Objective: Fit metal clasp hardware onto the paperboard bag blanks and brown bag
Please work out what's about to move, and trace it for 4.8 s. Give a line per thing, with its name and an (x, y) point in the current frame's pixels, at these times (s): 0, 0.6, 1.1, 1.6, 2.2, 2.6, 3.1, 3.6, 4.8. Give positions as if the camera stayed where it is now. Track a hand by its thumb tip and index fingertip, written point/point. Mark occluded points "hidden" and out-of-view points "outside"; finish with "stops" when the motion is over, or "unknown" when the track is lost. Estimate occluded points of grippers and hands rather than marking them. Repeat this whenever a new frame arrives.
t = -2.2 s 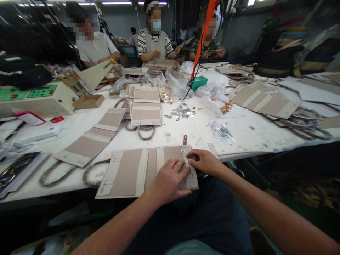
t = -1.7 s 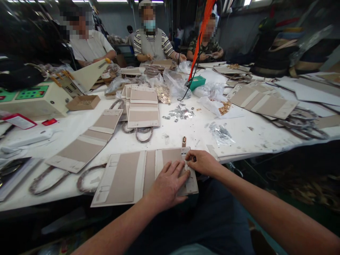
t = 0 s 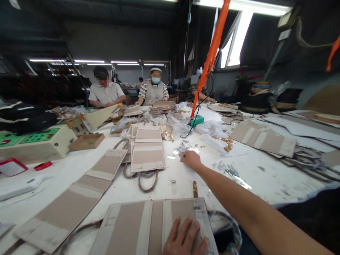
beige bag blank with handles and metal plates: (155, 229) (157, 223) (154, 244) (154, 246) (155, 245) (156, 244) (156, 243) stops
stick-shaped hand pressing tool: hidden hidden hidden (251, 247) hidden hidden hidden hidden (225, 222)
small silver clasp washer: hidden (182, 155) (206, 226) (207, 234) (207, 231) (206, 231) (207, 233) (207, 232) (209, 235)
left hand: (201, 244)/(206, 240) (202, 239)/(206, 237) outside/(213, 244) outside/(213, 246) outside/(213, 244) outside/(213, 245) outside/(213, 244) outside/(214, 245) outside/(213, 242)
right hand: (182, 158)/(185, 158) (180, 157)/(183, 158) (210, 229)/(217, 234) (210, 232)/(214, 234) (212, 230)/(215, 233) (211, 231)/(216, 234) (212, 231)/(216, 234) (211, 231)/(216, 232) (237, 191)/(241, 207)

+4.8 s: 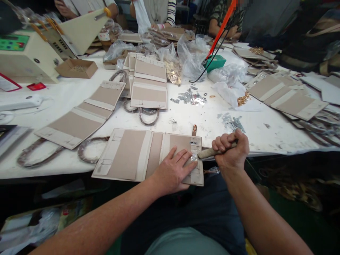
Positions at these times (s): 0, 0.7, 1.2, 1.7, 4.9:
stick-shaped hand pressing tool: (212, 151) (194, 155) (190, 148) (230, 193) hidden
right hand: (238, 128)/(233, 142) (198, 129)/(202, 147) (196, 131)/(201, 150) (247, 173)/(245, 195) unknown

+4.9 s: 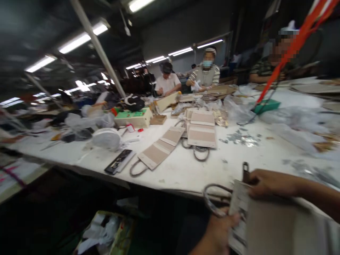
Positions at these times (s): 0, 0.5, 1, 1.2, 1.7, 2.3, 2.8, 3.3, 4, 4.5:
beige bag blank with handles and metal plates: hidden (296, 225) (300, 224) (300, 227) (299, 228) (315, 237) (307, 233) (294, 225) (287, 228) (287, 226)
stick-shaped hand pressing tool: hidden (268, 182) (241, 190) (237, 190) (237, 195) hidden hidden hidden hidden hidden

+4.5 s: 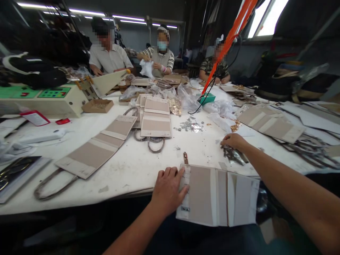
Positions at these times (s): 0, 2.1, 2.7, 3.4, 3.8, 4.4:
beige bag blank with handles and metal plates: (218, 196) (194, 177) (219, 203) (215, 204) (215, 201) hidden
stick-shaped hand pressing tool: hidden hidden (210, 170) (192, 165) (190, 163) hidden
left hand: (187, 186)/(185, 168) (194, 185)/(185, 185) (186, 169)/(183, 171) stops

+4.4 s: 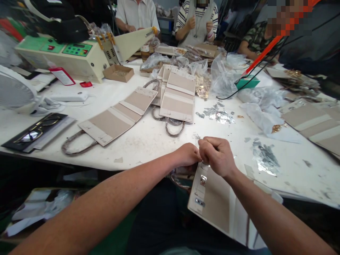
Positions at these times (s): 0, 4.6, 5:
beige bag blank with handles: (120, 116) (145, 252) (174, 203)

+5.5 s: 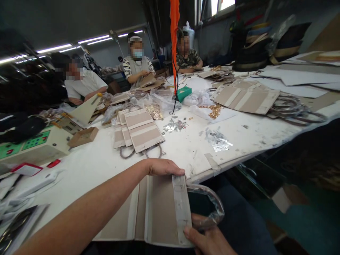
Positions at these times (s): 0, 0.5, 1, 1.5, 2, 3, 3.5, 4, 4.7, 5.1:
beige bag blank with handles: (146, 211) (150, 201) (147, 206) (147, 204) (144, 206) (147, 203) stops
stick-shaped hand pressing tool: hidden (204, 242) (214, 211) (222, 187) (220, 180) (210, 143) (212, 165) (207, 186) stops
small silver backing plate: hidden hidden hidden hidden hidden (200, 137) (191, 154) (181, 170) stops
left hand: (186, 174)/(184, 180) (175, 167)/(177, 159) (177, 185)/(179, 172) (180, 185)/(180, 171) (180, 183)/(181, 169) (179, 184)/(179, 171) (180, 185)/(180, 172) (180, 186)/(179, 172) (180, 186)/(180, 172) (183, 175)/(182, 171)
right hand: (187, 229)/(176, 227) (189, 205)/(189, 221) (198, 204)/(199, 204) (189, 177)/(186, 170) (187, 177)/(185, 171) (200, 138)/(202, 136) (191, 154)/(194, 152) (183, 170)/(184, 171) (184, 171)/(185, 174) (183, 171)/(185, 174)

